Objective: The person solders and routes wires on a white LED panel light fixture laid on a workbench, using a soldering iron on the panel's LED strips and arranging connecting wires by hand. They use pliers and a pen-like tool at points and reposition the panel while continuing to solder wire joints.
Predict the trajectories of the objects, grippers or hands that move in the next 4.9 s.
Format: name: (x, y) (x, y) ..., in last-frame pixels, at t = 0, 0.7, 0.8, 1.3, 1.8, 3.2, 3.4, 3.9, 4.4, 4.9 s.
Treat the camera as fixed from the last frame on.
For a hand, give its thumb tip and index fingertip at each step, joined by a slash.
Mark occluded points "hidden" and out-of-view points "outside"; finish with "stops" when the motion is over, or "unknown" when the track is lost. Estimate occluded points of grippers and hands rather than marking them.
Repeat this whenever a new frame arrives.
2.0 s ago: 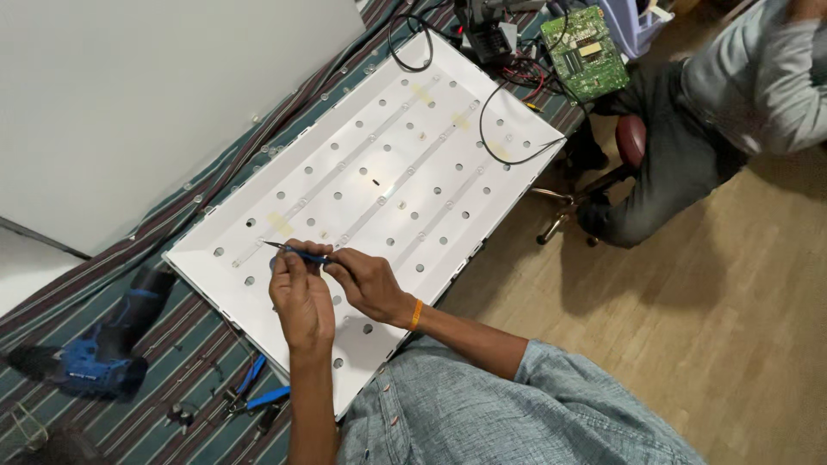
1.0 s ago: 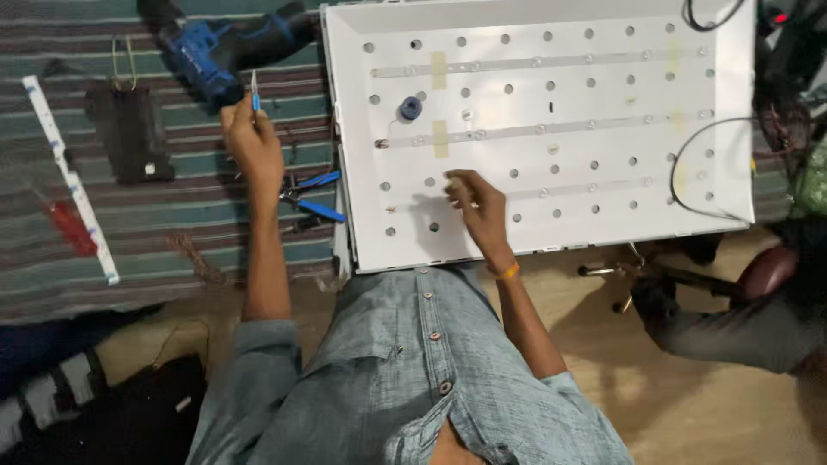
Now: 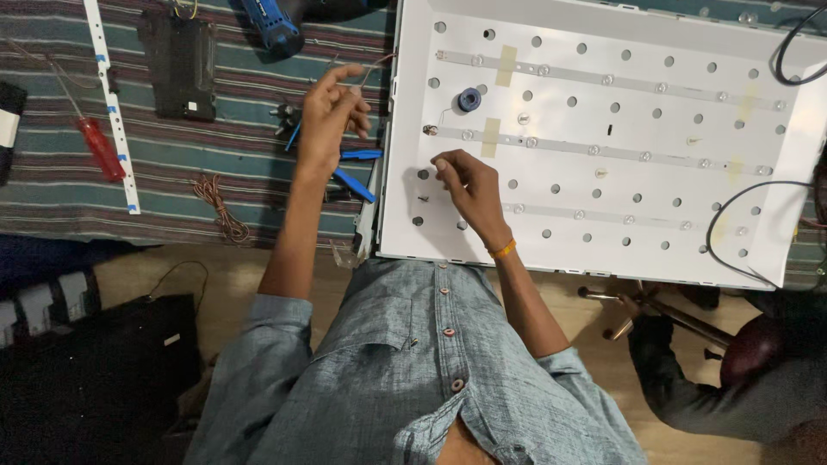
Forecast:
thin connecting wire: (367, 72) (348, 92) (354, 89) (385, 118) (417, 148) (419, 155) stops
left hand: (357, 93)/(362, 73) (347, 63)/(356, 39) (352, 64)/(361, 40) (295, 65)/(298, 57) (336, 94)/(329, 82) (410, 153)/(416, 147) (416, 157)/(419, 149) (413, 159)/(413, 153) stops
right hand: (440, 163)/(435, 163) (350, 153)/(355, 108) (342, 145)/(346, 110) (336, 131)/(328, 132) (434, 158)/(431, 141) (439, 160)/(443, 158) (434, 163)/(439, 164) (435, 168)/(433, 160) stops

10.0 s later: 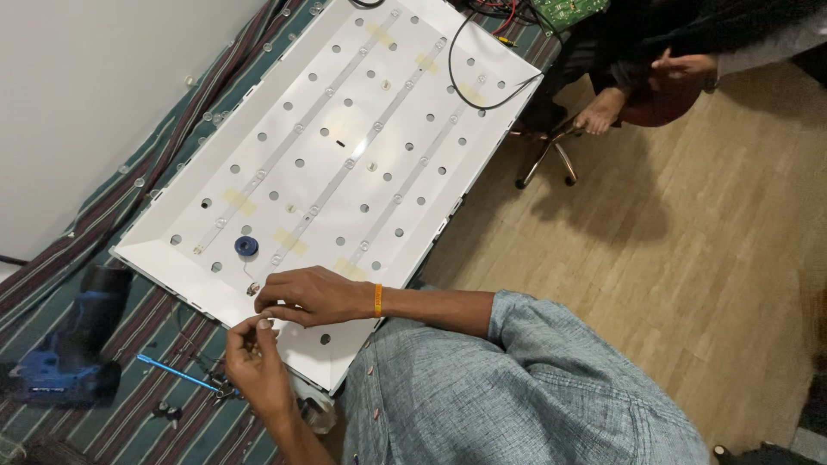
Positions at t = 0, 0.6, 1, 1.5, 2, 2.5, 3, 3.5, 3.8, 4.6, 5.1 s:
thin connecting wire: (262, 316) (261, 317) (262, 318) (264, 313) (265, 308) (259, 312) (261, 308) (261, 310) (261, 312) (260, 312) (209, 317)
left hand: (263, 322)/(263, 318) (263, 322)/(264, 319) (263, 322)/(263, 320) (265, 317)/(265, 314) (265, 313)/(265, 310) (261, 317)/(260, 314) (263, 313)/(263, 311) (264, 315)/(262, 313) (263, 316)/(263, 314) (262, 316)/(262, 314) (210, 320)/(213, 323)
right hand: (268, 317)/(264, 309) (269, 316)/(262, 310) (269, 317)/(263, 312) (272, 312)/(267, 306) (272, 307)/(267, 302) (266, 311)/(261, 305) (269, 308)/(263, 303) (270, 309)/(264, 304) (270, 311)/(264, 307) (268, 310)/(262, 305) (263, 275)/(260, 267)

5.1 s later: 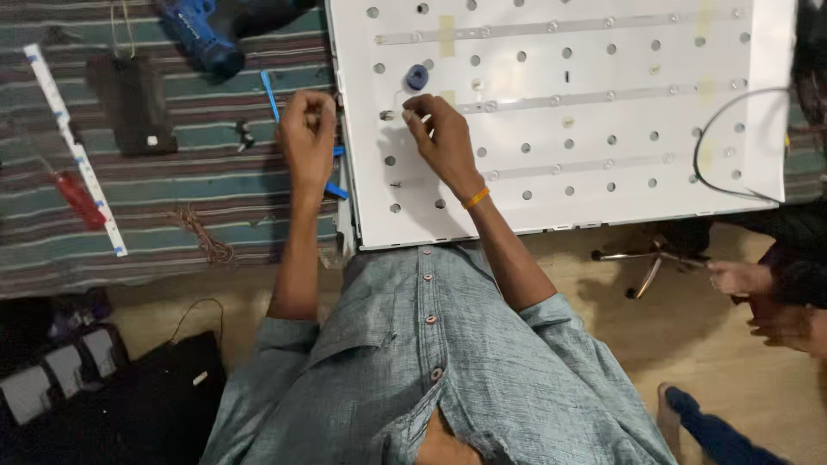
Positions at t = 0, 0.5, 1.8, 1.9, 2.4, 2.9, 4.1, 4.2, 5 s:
thin connecting wire: (332, 101) (331, 59) (350, 110) (350, 110) (355, 111) (359, 111) (360, 89) stops
white perforated LED panel reflector sheet: (560, 101) (560, 101) (557, 88) (558, 88) (558, 89) (559, 88) (562, 84) stops
left hand: (331, 104)/(329, 109) (324, 60)/(321, 61) (364, 35)/(361, 18) (363, 35)/(362, 19) (364, 41)/(368, 22) (369, 44)/(372, 31) (377, 44)/(372, 29) (376, 43)/(371, 29) outside
right hand: (404, 115)/(406, 106) (344, 91)/(362, 45) (381, 96)/(379, 65) stops

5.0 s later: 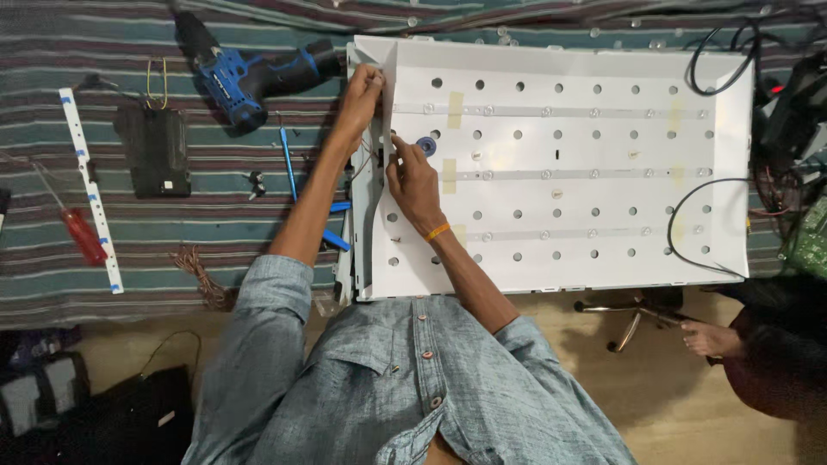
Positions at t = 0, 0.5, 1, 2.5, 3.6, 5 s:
thin connecting wire: (366, 155) (362, 154) (361, 154) (359, 167) (359, 166) (352, 175)
left hand: (381, 71)/(384, 75) (382, 72)/(386, 77) (379, 74)/(380, 74) (385, 110)/(385, 94) (380, 108)/(379, 76) (382, 107)/(375, 74)

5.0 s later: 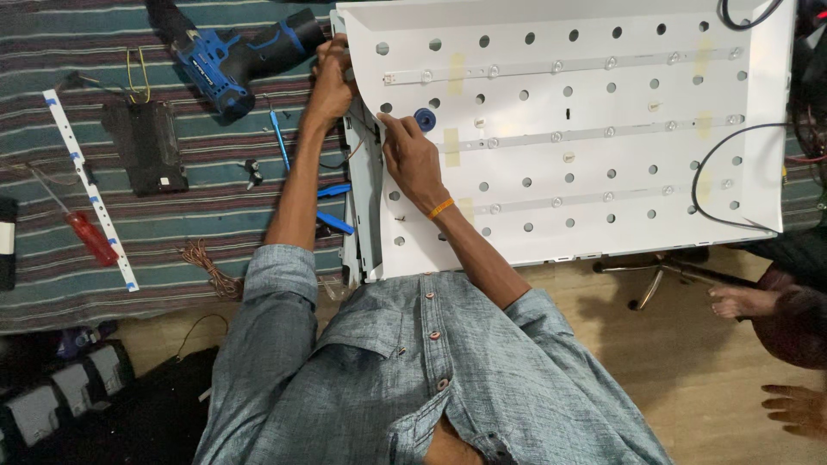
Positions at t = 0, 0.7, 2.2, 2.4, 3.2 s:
white perforated LED panel reflector sheet: (562, 133) (562, 133) (556, 137) (522, 141) (557, 140)
left hand: (376, 76)/(365, 41) (378, 71)/(358, 28) (365, 85)/(372, 58) (360, 81)/(363, 66) (378, 77)/(373, 49)
right hand: (388, 141)/(381, 114) (389, 141)/(382, 115) (392, 87)/(386, 66) (374, 88)/(373, 71) (382, 71)/(386, 68)

